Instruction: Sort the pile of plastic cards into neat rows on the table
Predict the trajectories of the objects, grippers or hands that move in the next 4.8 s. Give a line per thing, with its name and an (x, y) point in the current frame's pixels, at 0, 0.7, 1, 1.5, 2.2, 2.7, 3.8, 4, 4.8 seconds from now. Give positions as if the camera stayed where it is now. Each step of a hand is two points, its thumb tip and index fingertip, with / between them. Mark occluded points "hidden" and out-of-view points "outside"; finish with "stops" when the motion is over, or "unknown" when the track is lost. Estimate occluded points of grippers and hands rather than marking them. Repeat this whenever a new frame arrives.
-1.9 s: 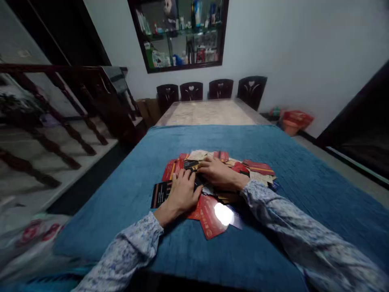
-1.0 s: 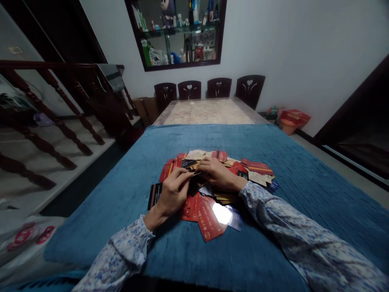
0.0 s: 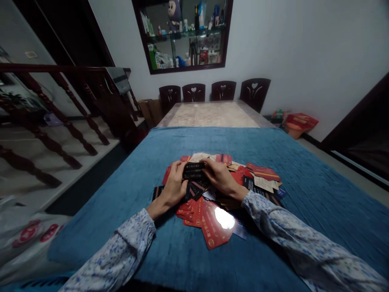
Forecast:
black card with white text: (194, 171) (190, 151) (189, 142) (187, 135) stops
left hand: (183, 180)/(189, 163) (181, 160)/(188, 150) (181, 152)/(187, 145) (180, 144)/(185, 140) (180, 142)/(184, 139) (180, 142)/(184, 140) (180, 143)/(184, 138) (182, 142)/(186, 138) (209, 167)/(217, 159)
right hand: (204, 170)/(197, 164) (196, 161)/(194, 150) (194, 151)/(195, 144) (191, 144)/(193, 139) (190, 142)/(191, 139) (191, 140)/(191, 140) (196, 141)/(193, 138) (200, 141)/(195, 137) (222, 156)/(216, 150)

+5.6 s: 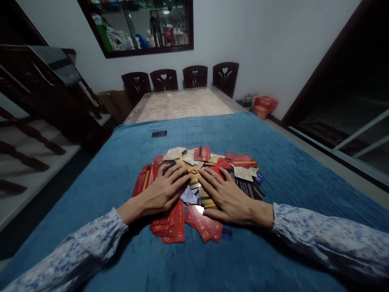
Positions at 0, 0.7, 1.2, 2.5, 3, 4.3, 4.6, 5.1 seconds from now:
pale lavender card: (190, 194) (205, 182) (205, 183) (197, 175) (194, 168) (189, 166) (186, 165) (169, 157)
left hand: (181, 189)/(194, 177) (202, 199)/(207, 183) (198, 200)/(197, 192) (189, 182)/(192, 183) (181, 176)/(192, 164) (180, 175)/(185, 159) (175, 173)/(181, 159) (158, 166)/(164, 153)
right hand: (201, 212)/(193, 178) (220, 197)/(212, 175) (214, 191)/(213, 178) unknown

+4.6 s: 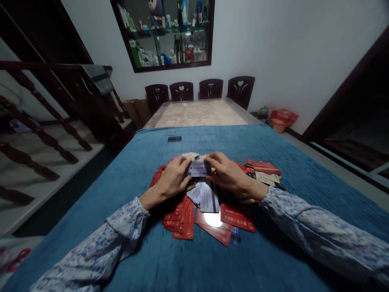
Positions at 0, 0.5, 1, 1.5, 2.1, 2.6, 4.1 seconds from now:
pale lavender card: (199, 169) (183, 159) (173, 153) (171, 150) stops
left hand: (189, 176)/(195, 163) (173, 167)/(179, 156) (166, 161)/(170, 152) (164, 156)/(168, 152) (165, 155)/(168, 153) (166, 155)/(169, 152) (162, 159)/(165, 156)
right hand: (208, 176)/(200, 162) (191, 168)/(189, 159) (179, 161)/(180, 154) (178, 156)/(179, 151) (178, 154)/(179, 150) (178, 155)/(179, 150) (176, 157)/(172, 152)

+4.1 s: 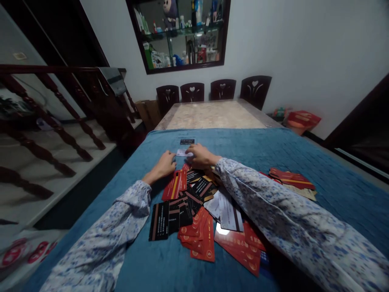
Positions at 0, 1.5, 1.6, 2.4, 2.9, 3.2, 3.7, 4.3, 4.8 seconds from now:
red card with white text: hidden (195, 175) (194, 173) (191, 174) (192, 174) (193, 171) (194, 166) (197, 161) (202, 150)
left hand: (174, 162)/(177, 159) (189, 180)/(195, 182) (186, 178)/(193, 179) (179, 179)/(192, 174) (181, 177)/(191, 171) (180, 173)/(190, 167) (184, 173)/(188, 157) (187, 169)/(193, 157) (193, 157)/(197, 148)
right hand: (189, 160)/(184, 155) (200, 176)/(197, 177) (200, 173)/(198, 177) (203, 169)/(195, 168) (201, 175)/(192, 163) (201, 173)/(193, 163) (203, 168)/(196, 158) (205, 168)/(202, 156) (209, 156)/(208, 148)

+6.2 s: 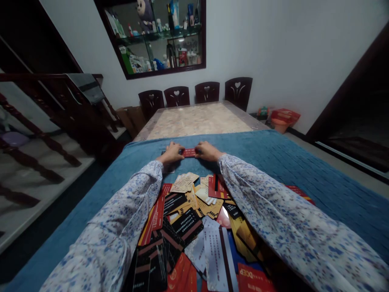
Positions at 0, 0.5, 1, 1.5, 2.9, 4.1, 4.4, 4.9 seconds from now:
blue card: hidden hidden hidden hidden hidden (297, 254) (301, 261) (319, 262)
pile of mixed plastic cards: (202, 234) (202, 234) (202, 234) (202, 234) (221, 235) (219, 254) stops
left hand: (183, 159)/(186, 151) (182, 158)/(185, 153) (183, 158)/(185, 155) (187, 168)/(183, 173) (247, 262)/(252, 251) (288, 273)/(293, 259) (284, 276)/(289, 265) (288, 258)/(295, 254)
right hand: (195, 156)/(195, 153) (194, 156)/(195, 153) (194, 156)/(195, 153) (190, 164)/(188, 164) (277, 254)/(251, 225) (325, 284)/(293, 248) outside/(297, 260) (350, 277)/(324, 261)

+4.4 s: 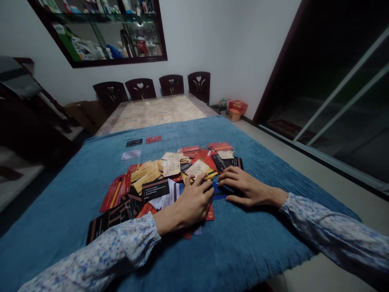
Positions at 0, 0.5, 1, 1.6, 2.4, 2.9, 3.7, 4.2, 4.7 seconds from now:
blue card: (219, 188) (225, 184) (208, 170) (205, 168) (172, 147) (159, 145) (153, 151) stops
left hand: (210, 199)/(215, 194) (212, 188)/(217, 186) (194, 170)/(204, 165) (191, 171)/(200, 162) (159, 156)/(166, 141) (149, 155)/(153, 141) (146, 158)/(150, 149) (146, 158)/(151, 152) (146, 158)/(151, 153)
right hand: (226, 198)/(217, 189) (233, 184)/(227, 183) (217, 167)/(210, 164) (211, 174)/(205, 161) (181, 152)/(176, 141) (167, 150)/(161, 140) (160, 156)/(159, 149) stops

